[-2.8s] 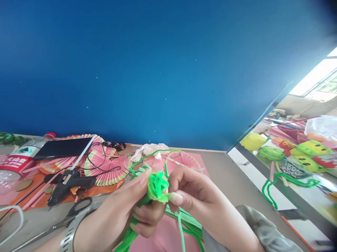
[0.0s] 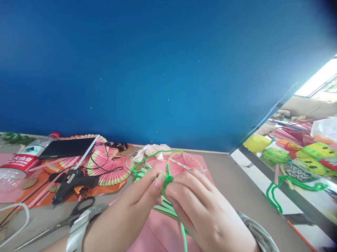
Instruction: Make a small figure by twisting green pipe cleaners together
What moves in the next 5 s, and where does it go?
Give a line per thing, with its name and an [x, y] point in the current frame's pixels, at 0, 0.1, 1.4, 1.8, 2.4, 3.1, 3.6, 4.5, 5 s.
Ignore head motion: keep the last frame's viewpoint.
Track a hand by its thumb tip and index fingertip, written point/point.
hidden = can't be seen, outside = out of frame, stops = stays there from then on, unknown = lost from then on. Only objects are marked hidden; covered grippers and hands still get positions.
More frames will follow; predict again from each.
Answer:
twisted green pipe cleaner figure: [166, 183] [166, 185] [163, 182] [164, 181] [163, 179] [160, 179] [161, 181] [164, 185] [160, 187]
left hand: [161, 184]/[169, 184] [162, 186]/[171, 195] [153, 174]/[153, 199] [159, 180]/[170, 177] unknown
right hand: [174, 194]/[168, 203] [173, 193]/[169, 204] [170, 194]/[167, 189] [171, 189]/[166, 188] [172, 192]/[160, 192] [175, 186]/[165, 184] [171, 188]/[168, 184] [173, 190]/[174, 189] [172, 193]/[168, 189]

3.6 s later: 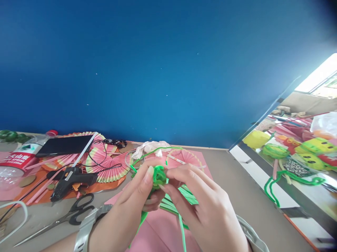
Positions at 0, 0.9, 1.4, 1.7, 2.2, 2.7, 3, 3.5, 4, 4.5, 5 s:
twisted green pipe cleaner figure: [158, 177] [161, 181] [157, 183] [165, 184] [164, 184] [164, 185] [164, 185] [165, 190] [161, 183] [160, 177] [163, 183]
left hand: [149, 166]/[164, 169] [156, 175]/[165, 172] [158, 174]/[166, 175] [161, 177]/[174, 182] [158, 176]/[170, 182] [157, 169]/[163, 191] [159, 171]/[162, 192] [163, 173]/[164, 194] [156, 169]/[150, 196] [164, 180]/[170, 174] [166, 190]/[172, 174]
right hand: [168, 184]/[165, 180] [170, 186]/[171, 185] [169, 189]/[165, 186] [174, 183]/[172, 190] [166, 185]/[170, 190] [173, 185]/[158, 173] [170, 182]/[160, 171] [174, 187]/[162, 182] [178, 191]/[164, 186] [184, 191]/[170, 179] [186, 193]/[172, 184]

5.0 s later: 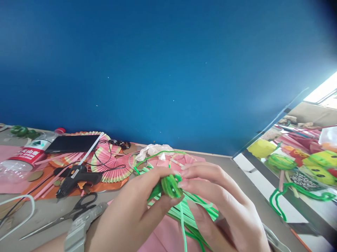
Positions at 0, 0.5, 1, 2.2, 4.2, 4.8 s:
twisted green pipe cleaner figure: [171, 186] [172, 184] [171, 186] [179, 187] [169, 208] [172, 205]
left hand: [174, 194]/[179, 178] [166, 190]/[172, 159] [161, 190]/[157, 195] [164, 194]/[171, 199] [167, 195]/[165, 216] [175, 185]/[170, 215]
right hand: [194, 198]/[182, 188] [182, 192]/[180, 183] [174, 196]/[175, 182] [192, 193]/[190, 197] [180, 205]/[185, 201] [188, 203]/[188, 206]

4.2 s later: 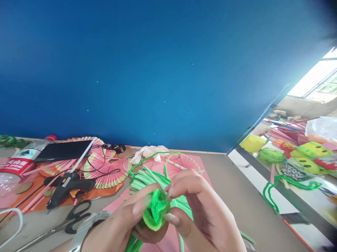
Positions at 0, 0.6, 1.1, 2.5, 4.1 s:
twisted green pipe cleaner figure: [156, 210] [160, 207] [164, 205] [156, 191] [161, 182]
left hand: [154, 198]/[154, 219] [163, 186]/[158, 217] [162, 186]/[161, 217] unknown
right hand: [166, 207]/[170, 202] [177, 204]/[174, 206] [167, 199]/[173, 202] [161, 197]/[160, 193] [165, 179]/[155, 169]

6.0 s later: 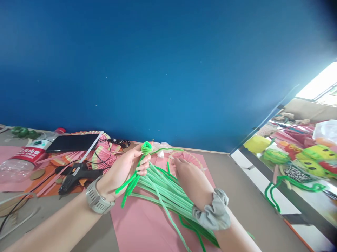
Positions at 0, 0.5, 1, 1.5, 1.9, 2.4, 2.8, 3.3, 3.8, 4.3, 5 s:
twisted green pipe cleaner figure: [144, 154] [142, 155] [144, 151] [149, 161] [155, 165] [155, 166] [154, 167] stops
single bright green pipe cleaner: [170, 177] [171, 170] [180, 151] [181, 158] hidden hidden hidden hidden hidden [171, 172] hidden
left hand: [146, 154]/[149, 152] [143, 142]/[149, 159] [154, 150]/[151, 162] [162, 164]/[162, 167] [173, 180]/[169, 164] [168, 171]/[170, 163] [166, 170]/[172, 159] [149, 161]/[164, 161] [148, 163]/[163, 162] [145, 156]/[164, 162] [146, 157]/[166, 164]
right hand: [170, 169]/[169, 166] [172, 169]/[171, 163] [191, 161]/[193, 172] unknown

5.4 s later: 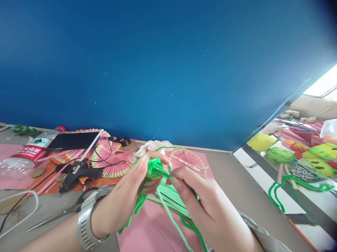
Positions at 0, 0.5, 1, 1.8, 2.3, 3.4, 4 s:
twisted green pipe cleaner figure: [154, 169] [149, 162] [151, 164] [152, 166] [150, 163] [157, 177] [160, 173]
single bright green pipe cleaner: [169, 176] [181, 172] [181, 173] [175, 180] [179, 181] [167, 196] [169, 200]
left hand: [147, 158]/[167, 163] [135, 146]/[164, 156] [140, 153]/[165, 160] [154, 166]/[160, 161] [151, 164]/[158, 156] [156, 184]/[166, 162] [168, 180]/[172, 174]
right hand: [175, 179]/[179, 197] [189, 175]/[202, 197] [189, 178]/[199, 199] [185, 191]/[193, 210] [191, 192]/[197, 214] [165, 200]/[169, 218] [179, 195]/[180, 202]

